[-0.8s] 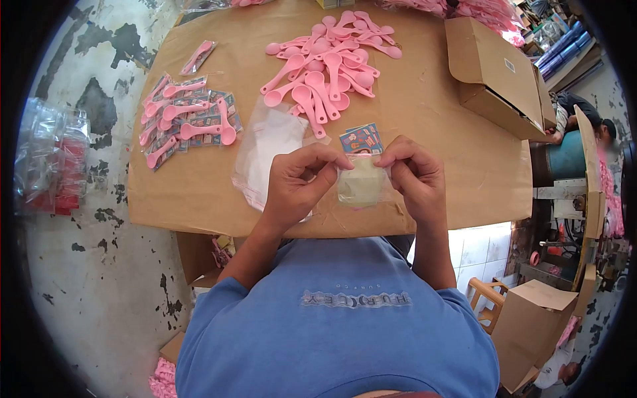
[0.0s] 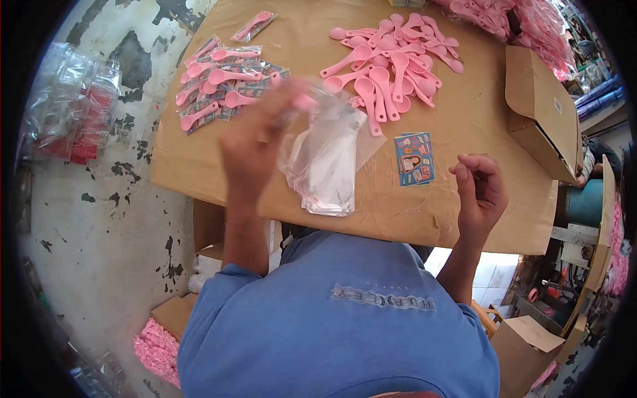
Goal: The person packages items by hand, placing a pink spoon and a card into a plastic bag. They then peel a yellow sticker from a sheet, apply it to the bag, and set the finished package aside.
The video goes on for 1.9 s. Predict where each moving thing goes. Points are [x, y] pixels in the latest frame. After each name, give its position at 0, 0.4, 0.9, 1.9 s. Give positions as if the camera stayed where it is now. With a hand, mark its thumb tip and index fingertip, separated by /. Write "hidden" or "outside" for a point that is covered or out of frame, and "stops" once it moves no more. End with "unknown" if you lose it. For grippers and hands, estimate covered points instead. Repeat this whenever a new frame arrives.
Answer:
bagged pink spoon with card: [311, 103] [250, 84] stops
empty clear plastic bag: [326, 159] [326, 159] [332, 125] [278, 137]
blue illustrated card: [414, 157] [414, 157] [417, 155] [312, 172]
left hand: [286, 117]/[296, 88] [309, 134]/[301, 120] [296, 124]/[294, 119] [255, 120]/[262, 116]
right hand: [460, 167]/[464, 157] [419, 170]/[440, 158] [429, 168]/[438, 168] [334, 177]/[331, 159]

